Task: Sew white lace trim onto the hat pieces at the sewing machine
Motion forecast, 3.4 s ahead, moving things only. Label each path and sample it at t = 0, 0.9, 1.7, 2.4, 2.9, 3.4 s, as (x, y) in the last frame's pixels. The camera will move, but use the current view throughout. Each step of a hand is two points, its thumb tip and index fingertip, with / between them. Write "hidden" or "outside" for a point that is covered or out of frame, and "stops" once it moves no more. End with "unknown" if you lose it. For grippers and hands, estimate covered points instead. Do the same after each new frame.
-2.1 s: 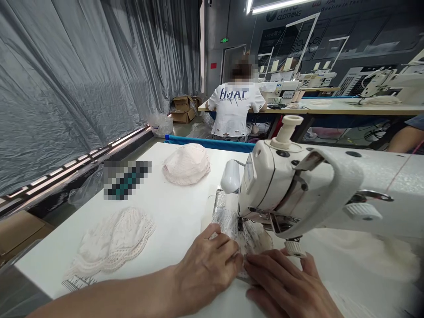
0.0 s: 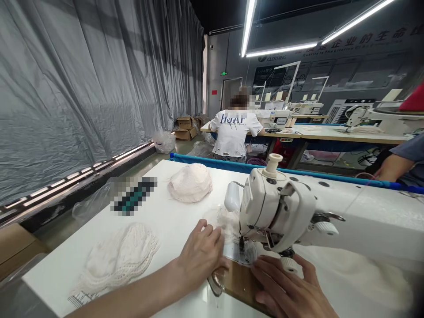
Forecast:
white lace hat piece with mesh lining: (231, 233) hidden hidden (201, 283) (216, 268) (211, 259)

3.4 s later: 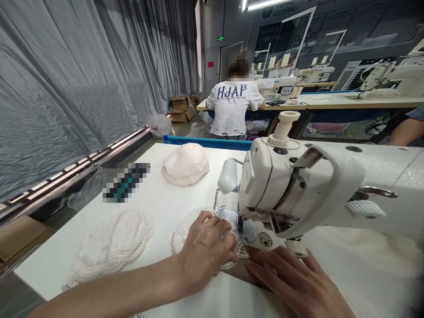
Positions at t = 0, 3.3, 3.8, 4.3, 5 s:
white lace hat piece with mesh lining: (209, 240) hidden (199, 286) outside (363, 292)
right hand: (271, 277)/(249, 264) outside outside unknown

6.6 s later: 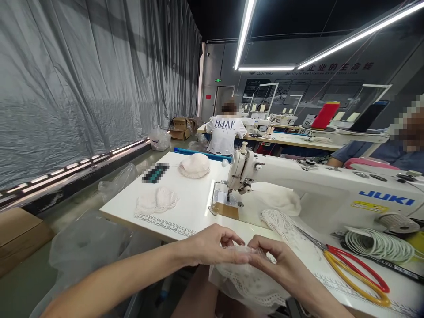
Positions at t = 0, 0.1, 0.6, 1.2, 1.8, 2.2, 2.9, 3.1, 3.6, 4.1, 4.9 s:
white lace hat piece with mesh lining: (244, 278) (230, 282) (231, 292) (234, 269) (230, 221) (227, 216) (230, 208) (230, 205) (234, 202) stops
left hand: (249, 265)/(246, 250) (250, 267)/(240, 265) (238, 301)/(227, 278) (228, 256)/(223, 251) (230, 208)/(227, 210) (225, 200)/(225, 202) (222, 193)/(222, 199) (222, 196)/(226, 201) (223, 207)/(226, 211) (225, 203)/(226, 209) (225, 203)/(224, 210)
right hand: (243, 252)/(253, 263) (245, 255)/(255, 267) (238, 271)/(250, 281) (240, 256)/(251, 268) (241, 211)/(237, 207) (235, 215)/(231, 210) (237, 204)/(234, 198) (234, 213)/(232, 202) (239, 208)/(233, 211) (237, 212)/(233, 210) (240, 210)/(231, 214)

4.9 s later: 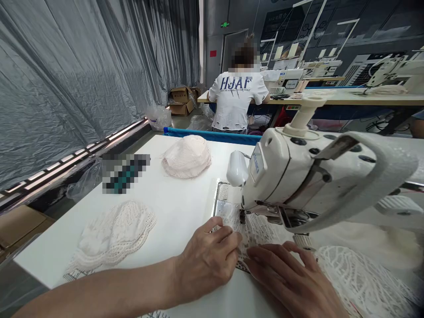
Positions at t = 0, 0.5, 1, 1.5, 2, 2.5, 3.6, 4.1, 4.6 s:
white lace hat piece with mesh lining: (246, 235) (248, 234) (240, 214) (233, 207) (236, 209) (236, 203) (219, 236) (209, 277) (209, 272)
left hand: (233, 243)/(231, 255) (237, 249)/(236, 256) (243, 240)/(242, 241) (242, 233)/(241, 231) (237, 235)/(236, 243) (233, 218)/(235, 222) (210, 275)/(215, 264) (232, 249)/(266, 252) (235, 236)/(236, 224)
right hand: (269, 273)/(246, 263) (267, 275)/(244, 263) (247, 280)/(250, 235) (245, 272)/(249, 230) (250, 272)/(249, 238) (253, 255)/(252, 230) (269, 275)/(247, 264) unknown

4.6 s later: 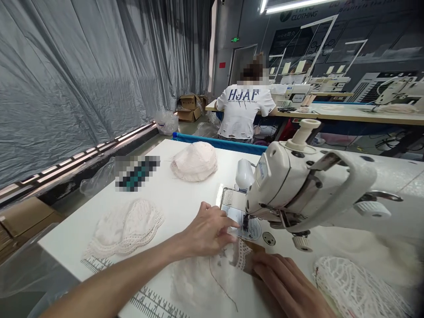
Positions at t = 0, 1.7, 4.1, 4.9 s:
white lace hat piece with mesh lining: (213, 270) (214, 270) (221, 208) (220, 208)
left hand: (238, 239)/(240, 229) (237, 237)/(241, 230) (243, 239)/(247, 240) (242, 238)/(244, 242)
right hand: (268, 293)/(251, 270) (260, 274)/(244, 257) unknown

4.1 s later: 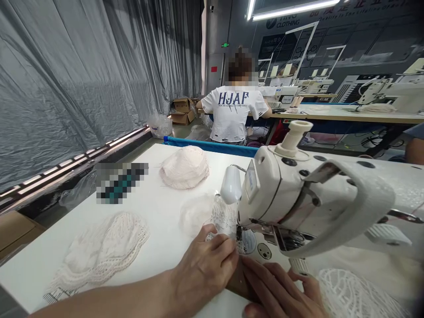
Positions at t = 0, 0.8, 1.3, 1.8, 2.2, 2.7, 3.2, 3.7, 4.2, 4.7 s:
white lace hat piece with mesh lining: (211, 219) (209, 219) (213, 216) (195, 250) hidden hidden hidden hidden hidden hidden
left hand: (234, 255)/(240, 255) (233, 254)/(236, 258) (236, 258)/(244, 240) (185, 286)/(181, 295) unknown

